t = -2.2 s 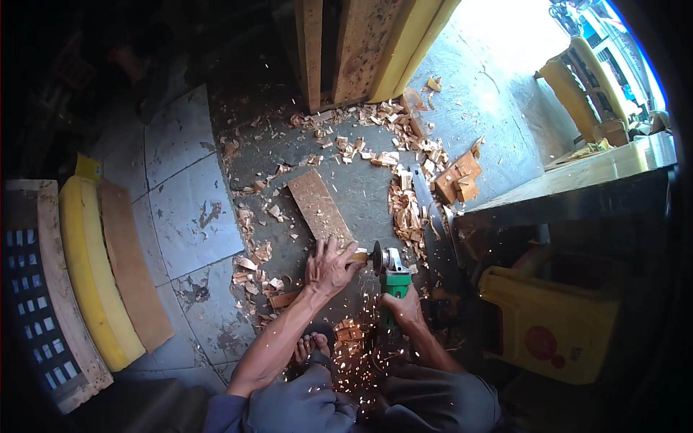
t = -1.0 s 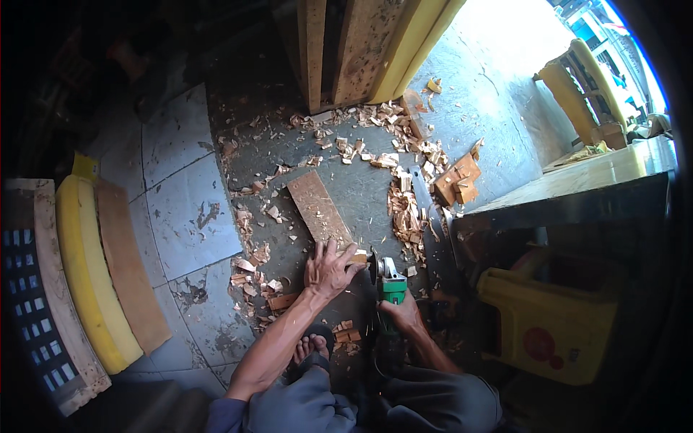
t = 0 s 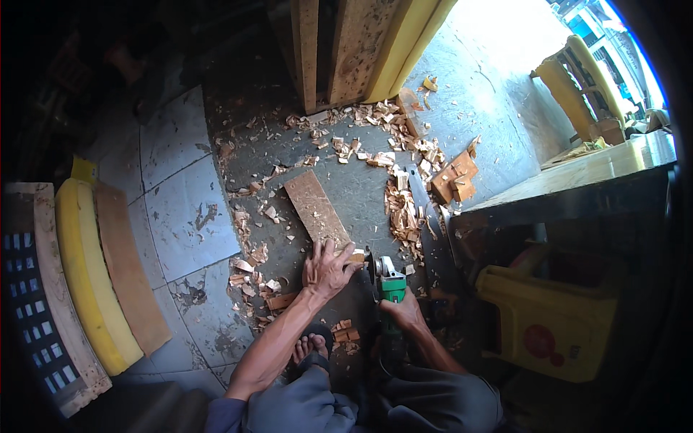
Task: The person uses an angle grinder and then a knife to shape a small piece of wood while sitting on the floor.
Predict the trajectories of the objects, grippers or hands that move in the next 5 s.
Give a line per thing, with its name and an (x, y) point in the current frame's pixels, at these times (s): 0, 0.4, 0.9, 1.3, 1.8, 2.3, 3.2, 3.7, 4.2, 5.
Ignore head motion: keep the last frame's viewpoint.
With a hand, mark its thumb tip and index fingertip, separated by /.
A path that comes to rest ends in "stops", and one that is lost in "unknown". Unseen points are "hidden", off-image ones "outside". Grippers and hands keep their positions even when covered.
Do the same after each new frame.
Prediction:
green angle grinder: (393, 293) (392, 293) (396, 302) (390, 301) (397, 304) (386, 314) (385, 312) (393, 297) (398, 292) (395, 297)
curved wooden handle with metal ferrule: (338, 260) (337, 260) (330, 260) (330, 266) (331, 269) (330, 263) (319, 264) (326, 270) (333, 275) (324, 271)
left hand: (359, 268)/(351, 247) (358, 268)/(350, 246) (340, 266)/(335, 243) (342, 273)/(334, 249) (340, 274)/(336, 250) (333, 263)/(337, 243) (320, 274)/(336, 251) (334, 278)/(330, 255) (337, 283)/(341, 261) (320, 274)/(339, 265)
right hand: (381, 304)/(392, 292) (379, 304)/(391, 291) (384, 309)/(397, 294) (381, 309)/(398, 299) (387, 311)/(393, 297) (379, 320)/(372, 307) (376, 322)/(377, 300) (383, 309)/(404, 293) (388, 308)/(408, 290) (385, 314)/(407, 295)

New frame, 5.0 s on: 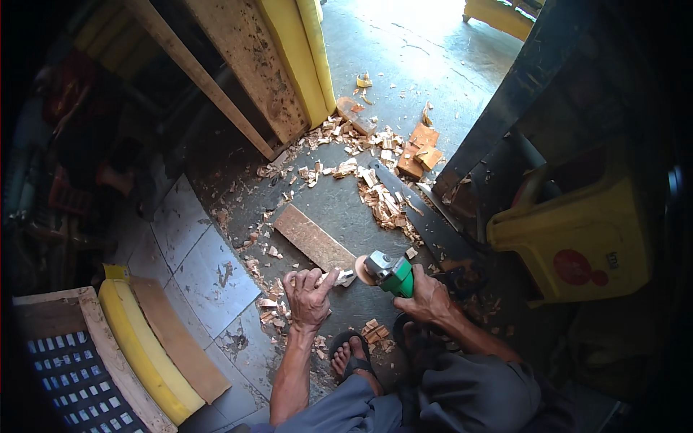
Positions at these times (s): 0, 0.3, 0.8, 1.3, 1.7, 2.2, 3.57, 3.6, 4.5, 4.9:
green angle grinder: (403, 283) (404, 284) (406, 282) (402, 292) (399, 293) (398, 292) (433, 298) (433, 297) (441, 292) (445, 292)
curved wooden handle with metal ferrule: (326, 281) (325, 280) (334, 288) (329, 288) (332, 289) (332, 287) (330, 267) (330, 268) (337, 271) (337, 271)
left hand: (325, 285)/(336, 272) (330, 287)/(328, 266) (345, 295)/(334, 273) (337, 293)/(331, 267) (339, 294)/(334, 267) (338, 294)/(333, 267) (334, 268)/(315, 260) (335, 268)/(316, 261) (431, 335)/(426, 314) (438, 355)/(423, 308)
right hand: (398, 301)/(415, 277) (397, 302)/(415, 279) (400, 298)/(418, 276) (397, 309)/(411, 287) (396, 311)/(410, 285) (396, 313)/(408, 285) (425, 313)/(437, 291) (426, 312)/(438, 290) (434, 294)/(437, 280) (437, 290)/(440, 279)

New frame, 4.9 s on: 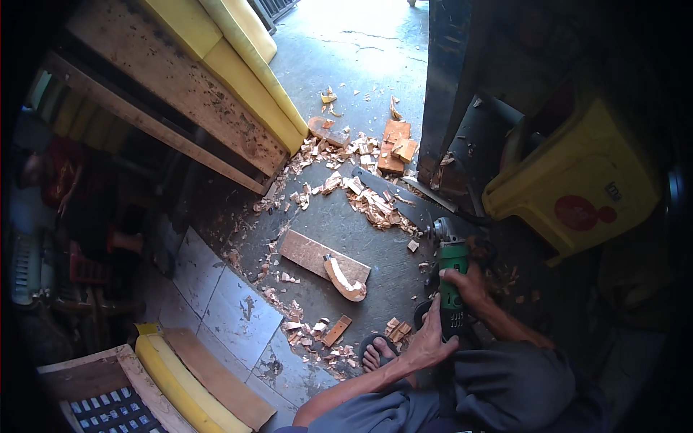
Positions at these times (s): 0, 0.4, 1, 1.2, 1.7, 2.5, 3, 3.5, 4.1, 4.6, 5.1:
green angle grinder: (453, 275) (451, 268) (452, 267) (485, 271) (517, 288) (525, 282) (526, 275) (526, 270) (502, 274) (454, 275) (432, 258)
curved wooden handle with metal ferrule: (341, 280) (341, 280) (341, 280) (341, 280) (340, 279) (353, 284) (351, 286) (355, 281) (331, 279) (319, 269) (320, 271)
left hand: (461, 338)/(436, 296) (447, 332)/(445, 297) (470, 321)/(451, 297) (432, 305)/(428, 295) (344, 279)/(324, 273) (355, 287)/(345, 268) (355, 284)/(351, 264) (359, 275)/(355, 265) (341, 279)/(338, 267) (342, 265)/(337, 256) (436, 321)/(413, 287)
right hand: (443, 275)/(446, 264) (441, 268)/(444, 263) (444, 285)/(454, 252) (478, 284)/(486, 251) (508, 295)/(516, 282) (515, 293)/(528, 283) (501, 290)/(510, 280) (446, 313)/(456, 296) (458, 305)/(459, 290) (447, 287)/(442, 267) (421, 262)/(419, 247)

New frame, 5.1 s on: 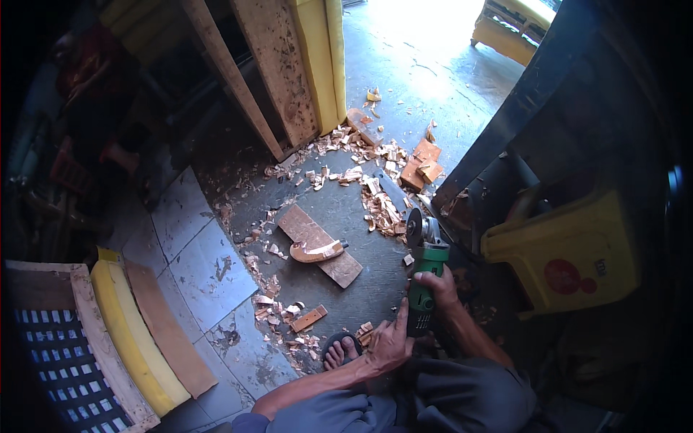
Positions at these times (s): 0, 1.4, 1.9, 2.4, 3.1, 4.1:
green angle grinder: (427, 276) (395, 285) (397, 284) (397, 280) (397, 278) (399, 286)
left hand: (410, 336)/(401, 297) (350, 267)/(346, 254) stops
right hand: (418, 276)/(417, 262) (389, 294)/(392, 285) (392, 295)/(395, 286) (390, 289)/(392, 281) (393, 289)/(395, 281) (393, 293)/(395, 288)

